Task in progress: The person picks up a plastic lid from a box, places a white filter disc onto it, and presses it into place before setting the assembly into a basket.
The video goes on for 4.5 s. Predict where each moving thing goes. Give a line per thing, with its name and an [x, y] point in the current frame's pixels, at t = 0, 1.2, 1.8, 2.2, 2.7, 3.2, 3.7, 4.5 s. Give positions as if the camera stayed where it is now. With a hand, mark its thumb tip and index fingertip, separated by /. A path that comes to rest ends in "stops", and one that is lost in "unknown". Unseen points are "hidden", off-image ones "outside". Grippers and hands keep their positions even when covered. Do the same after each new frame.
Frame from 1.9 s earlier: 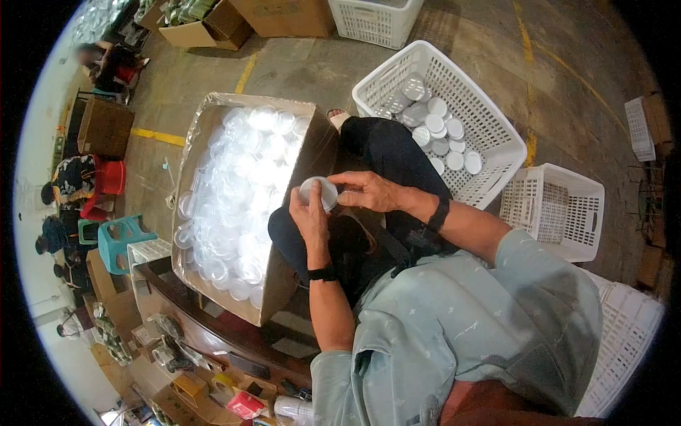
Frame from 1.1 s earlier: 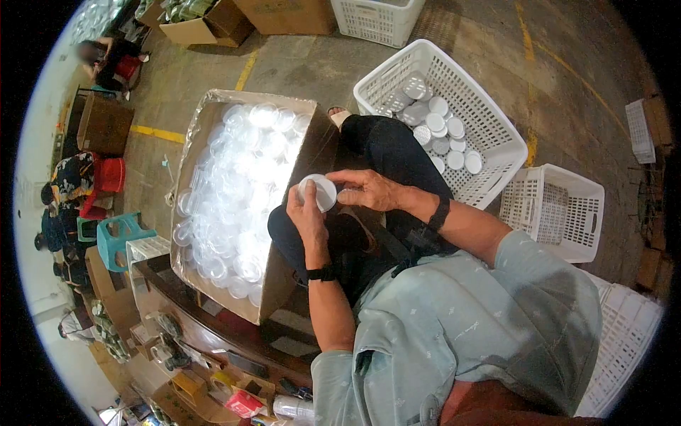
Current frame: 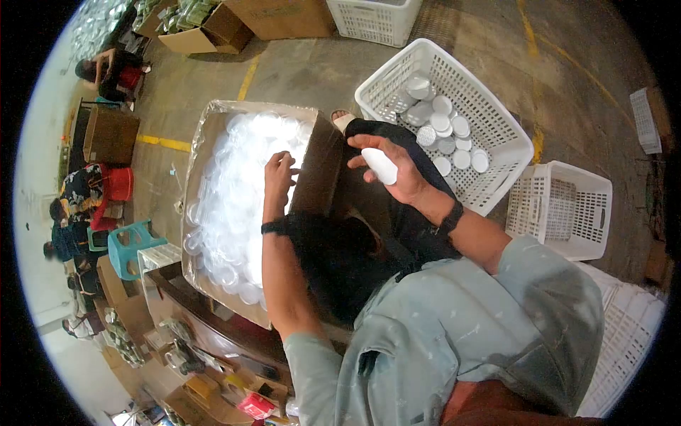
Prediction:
white filter disc: [380, 165] [364, 173] [347, 174] [345, 177] [337, 185] [336, 195] stops
left hand: [289, 151]/[290, 150] [290, 152]/[289, 147] [338, 196]/[334, 181] [330, 190]/[306, 175] [329, 190]/[324, 181] [325, 188]/[324, 182] [331, 189]/[331, 187] [322, 189]/[329, 184]
right hand: [387, 136]/[359, 137] [364, 150]/[339, 158] [348, 160]/[342, 163] [343, 168]/[348, 168] [343, 183]/[337, 155] [343, 178]/[336, 168] [343, 186]/[343, 178] [341, 180]/[340, 175]

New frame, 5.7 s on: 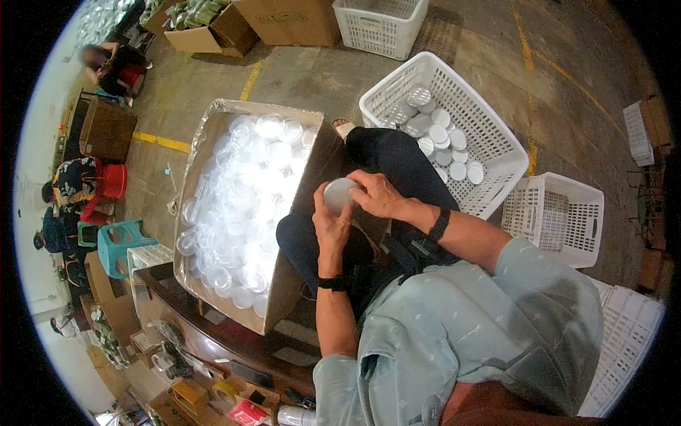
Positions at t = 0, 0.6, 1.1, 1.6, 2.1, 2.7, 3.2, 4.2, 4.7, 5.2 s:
plastic bag of white discs: [298, 416] [298, 416] [298, 416] [298, 416] [298, 416] [308, 425] [313, 419] [318, 417] stops
left hand: [350, 198]/[330, 181] [350, 194]/[323, 174] [309, 194]/[295, 182] [223, 346]/[221, 342] outside outside outside outside outside outside/[315, 425]
right hand: [352, 186]/[350, 178] [347, 188]/[349, 185] [376, 142]/[362, 142] [358, 169]/[343, 168] [341, 186]/[333, 184] [336, 196]/[329, 194] [335, 199]/[329, 197] [334, 205]/[330, 201] stops

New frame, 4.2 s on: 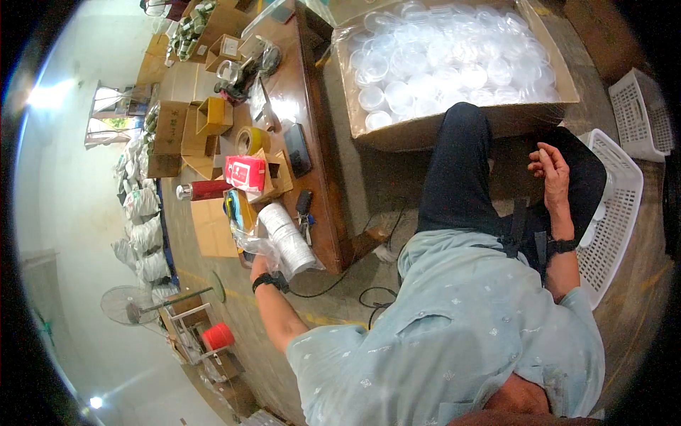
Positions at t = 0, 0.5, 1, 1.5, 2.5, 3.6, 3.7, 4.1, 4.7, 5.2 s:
plastic bag of white discs: [284, 237] [285, 234] [286, 234] [287, 235] [331, 229] stops
stack of white filter discs: hidden hidden hidden hidden [500, 118] [533, 155] [535, 155] [542, 152] [555, 147] [556, 142]
left hand: [265, 243]/[271, 249] [271, 248]/[265, 242] [276, 253]/[273, 240] [277, 241]/[274, 236] [511, 127]/[494, 108] [538, 177]/[546, 139] [539, 174]/[547, 136] [537, 168]/[549, 131] [523, 86]/[521, 58] [483, 63]/[483, 49]
right hand: [542, 148]/[537, 141] [541, 148]/[536, 142] [538, 150]/[535, 143] [534, 151]/[532, 145] [528, 125]/[518, 96] [544, 139]/[526, 127] [545, 143]/[524, 124] [551, 141]/[535, 121] [565, 137]/[546, 124] [566, 132]/[546, 121]

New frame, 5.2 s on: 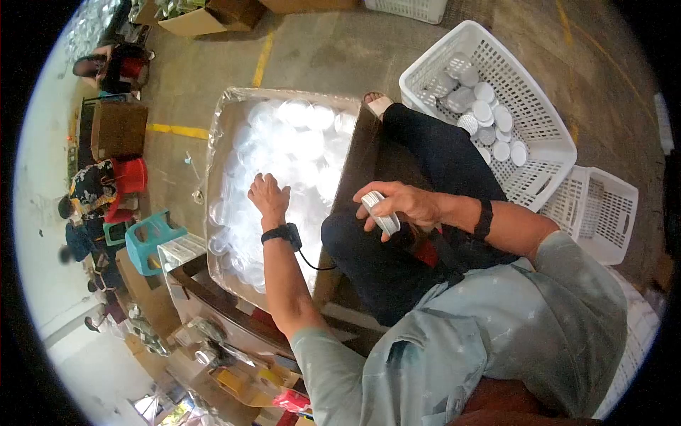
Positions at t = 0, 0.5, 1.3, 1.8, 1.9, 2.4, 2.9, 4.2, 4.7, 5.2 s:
stack of white filter discs: [381, 212] [385, 201] [388, 211] [390, 205] [392, 204] [394, 217] [392, 214] [393, 227] [392, 227] [406, 227]
clear plastic lid: hidden [323, 213] [358, 216] [354, 208] [355, 208] [355, 208] [353, 213] [352, 222] [354, 217] [365, 219]
white filter disc: hidden hidden hidden [366, 211] [361, 209] [356, 208] [353, 213] [353, 222] [355, 217] [365, 219]
left hand: [287, 187]/[272, 179] [344, 213]/[328, 208] [384, 224]/[372, 211] [352, 216]/[331, 199] [346, 217]/[328, 201] [355, 214]/[332, 198] [362, 215]/[335, 197] [355, 205]/[347, 203] [337, 212]/[342, 200] [377, 223]/[361, 202]
right hand: [373, 206]/[358, 199] [381, 191]/[363, 184] [378, 206]/[366, 196] [383, 205]/[371, 186] [383, 202]/[369, 182] [386, 218]/[369, 191] [386, 219]/[369, 188] [395, 242]/[369, 204] [394, 241]/[366, 209] [403, 237]/[377, 209]

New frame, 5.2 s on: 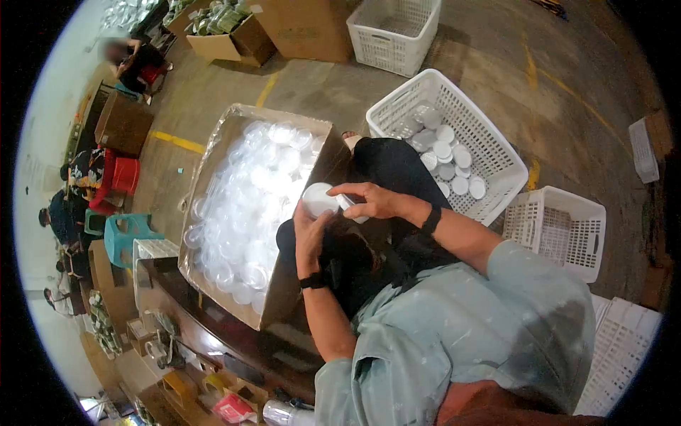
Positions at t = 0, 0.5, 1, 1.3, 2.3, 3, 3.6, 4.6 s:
stack of white filter discs: [352, 207] [352, 205] [409, 141] [371, 153] [357, 170] [357, 188] [353, 191] [354, 193]
clear plastic lid: hidden hidden hidden hidden hidden [329, 179] [329, 183] [311, 191]
left hand: [330, 208]/[319, 192] [320, 206]/[319, 187] [267, 194]/[263, 186] [282, 165]/[278, 156] [278, 156]/[278, 152] [333, 188]/[336, 170] [336, 187]/[332, 177] [308, 192]/[291, 177]
right hand: [348, 212]/[330, 192] [349, 210]/[331, 189] [423, 124]/[406, 115] [380, 134]/[361, 130] [354, 151]/[340, 155] [342, 173]/[345, 189] [340, 177]/[342, 192] [343, 188]/[330, 175]

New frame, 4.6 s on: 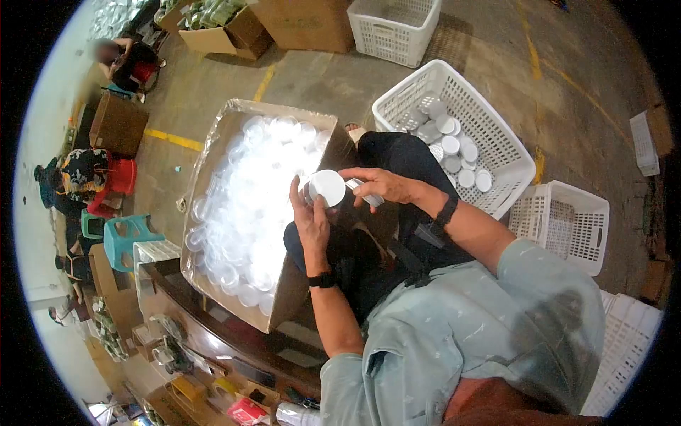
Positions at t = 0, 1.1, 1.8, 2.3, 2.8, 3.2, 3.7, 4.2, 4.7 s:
stack of white filter discs: [365, 193] [363, 199] [364, 197] [361, 200] [360, 201] [360, 200] [363, 206] [418, 133] [393, 148]
clear plastic lid: [319, 192] [324, 196] [328, 196] [327, 198] [325, 201] [326, 198] [329, 201] hidden hidden
left hand: [317, 193]/[298, 177] [338, 191]/[319, 180] [342, 200]/[319, 178] [341, 194]/[320, 180] [330, 186]/[326, 186] [311, 190]/[316, 177] [318, 188]/[324, 178] [267, 210]/[262, 203] [276, 227]/[276, 224]
right hand: [354, 189]/[339, 174] [360, 201]/[338, 183] [361, 197]/[340, 182] [361, 202]/[338, 186] [359, 205]/[336, 187] [355, 203]/[334, 183] [363, 208]/[339, 197] [438, 116]/[409, 105] [403, 133]/[376, 121]

